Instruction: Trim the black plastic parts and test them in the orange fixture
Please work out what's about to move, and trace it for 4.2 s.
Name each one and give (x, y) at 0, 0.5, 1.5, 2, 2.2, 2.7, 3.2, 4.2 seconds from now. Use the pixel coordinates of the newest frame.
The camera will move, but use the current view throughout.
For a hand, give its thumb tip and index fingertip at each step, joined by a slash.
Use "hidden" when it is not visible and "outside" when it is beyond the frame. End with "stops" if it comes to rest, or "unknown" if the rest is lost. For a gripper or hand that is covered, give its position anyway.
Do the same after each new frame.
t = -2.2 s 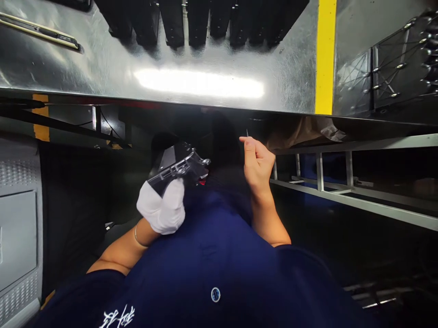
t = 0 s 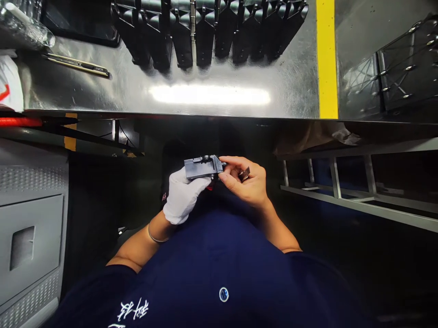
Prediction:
black plastic part: (203, 169) (204, 171) (204, 173) (202, 165) (228, 152) hidden hidden (276, 15)
slim metal trimming knife: (242, 173) (243, 174) (253, 171) (224, 179) (254, 161) (313, 77) (293, 106) (288, 113)
left hand: (211, 176)/(212, 170) (211, 178)/(213, 171) (217, 188)/(223, 180) (198, 163)/(200, 155) (196, 140)/(204, 128) (182, 77)/(186, 80) (183, 77)/(186, 77) unknown
right hand: (220, 176)/(217, 160) (223, 175)/(219, 162) (238, 165)/(223, 161) (210, 189)/(209, 166) (235, 168)/(230, 161) (266, 73)/(264, 58) (249, 109)/(248, 82) (246, 119)/(243, 93)

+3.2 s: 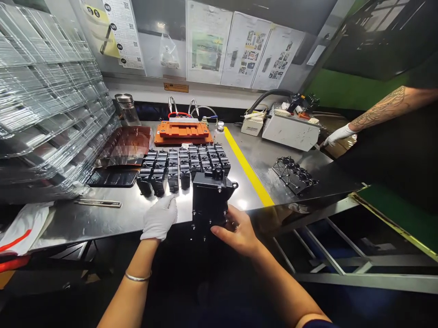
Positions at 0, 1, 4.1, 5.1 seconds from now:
black plastic part: (211, 208) (210, 210) (229, 155) (229, 155)
slim metal trimming knife: (231, 223) (230, 227) (234, 280) (245, 304)
red air blow gun: (12, 264) (12, 264) (156, 287) (173, 273)
right hand: (212, 229)/(209, 212) (212, 235)/(209, 217) (218, 274)/(225, 274) (226, 268)/(227, 269)

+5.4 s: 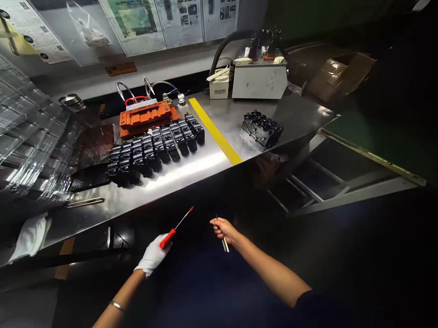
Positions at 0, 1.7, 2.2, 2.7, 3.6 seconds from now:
slim metal trimming knife: (223, 239) hidden (159, 168) (129, 166) (67, 163)
red air blow gun: (168, 239) (187, 221) (135, 250) (94, 210) (262, 115)
left hand: (170, 243)/(172, 237) (183, 231)/(185, 229) (142, 230)/(144, 235) (97, 199)/(116, 202) (200, 124)/(198, 124)

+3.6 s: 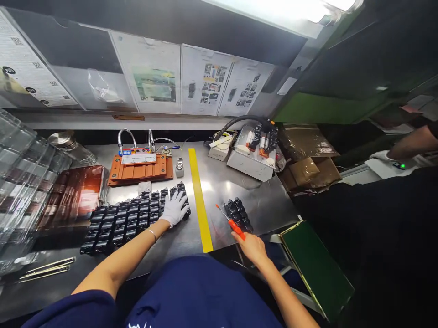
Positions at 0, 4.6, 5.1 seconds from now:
black plastic part: (183, 199) outside outside
red air blow gun: (236, 229) hidden outside
left hand: (187, 206)/(186, 198) outside outside

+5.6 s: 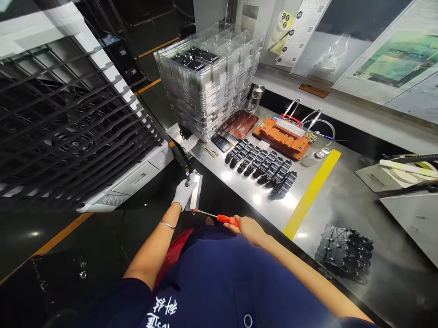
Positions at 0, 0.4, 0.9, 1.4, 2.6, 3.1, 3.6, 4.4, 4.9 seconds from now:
black plastic part: (194, 191) (197, 193) (203, 202) (242, 201) (306, 206) stops
black plastic part: (284, 185) (284, 185) (284, 185) (284, 185) (290, 203) (200, 202) (192, 203) (197, 192) (202, 193)
red air blow gun: (227, 220) (227, 217) (245, 209) (299, 246) (362, 262) (260, 228) (248, 223) (229, 215) (233, 214)
left hand: (196, 184)/(193, 180) (200, 185)/(197, 182) (212, 199)/(211, 191) (248, 207)/(250, 203) (292, 207)/(290, 195) (206, 197)/(209, 201) (193, 196)/(195, 200) (200, 183)/(196, 183) (205, 183)/(203, 183)
right hand: (224, 223)/(235, 227) (223, 221)/(234, 224) (243, 211)/(251, 218) (295, 247)/(299, 256) (364, 261)/(347, 263) (259, 230)/(267, 237) unknown

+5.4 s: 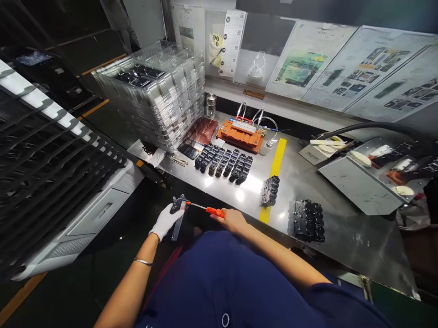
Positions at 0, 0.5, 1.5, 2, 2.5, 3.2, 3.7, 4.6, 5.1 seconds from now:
black plastic part: (178, 217) (180, 211) (262, 188) stops
black plastic part: (244, 169) (244, 169) hidden hidden (164, 224) (162, 210) (173, 207) (189, 218) (256, 178)
red air blow gun: (215, 212) (236, 222) (283, 236) (244, 228) (213, 215) (200, 225) (205, 223) (233, 222) (269, 227)
left hand: (183, 211)/(180, 204) (183, 202)/(187, 204) unknown
right hand: (211, 215)/(222, 218) (233, 225)/(243, 232) (282, 238)/(285, 245) (242, 231)/(251, 235) (209, 221)/(220, 223) (195, 230)/(209, 231) (199, 227)/(213, 228) (229, 225)/(240, 231) (269, 231)/(273, 237)

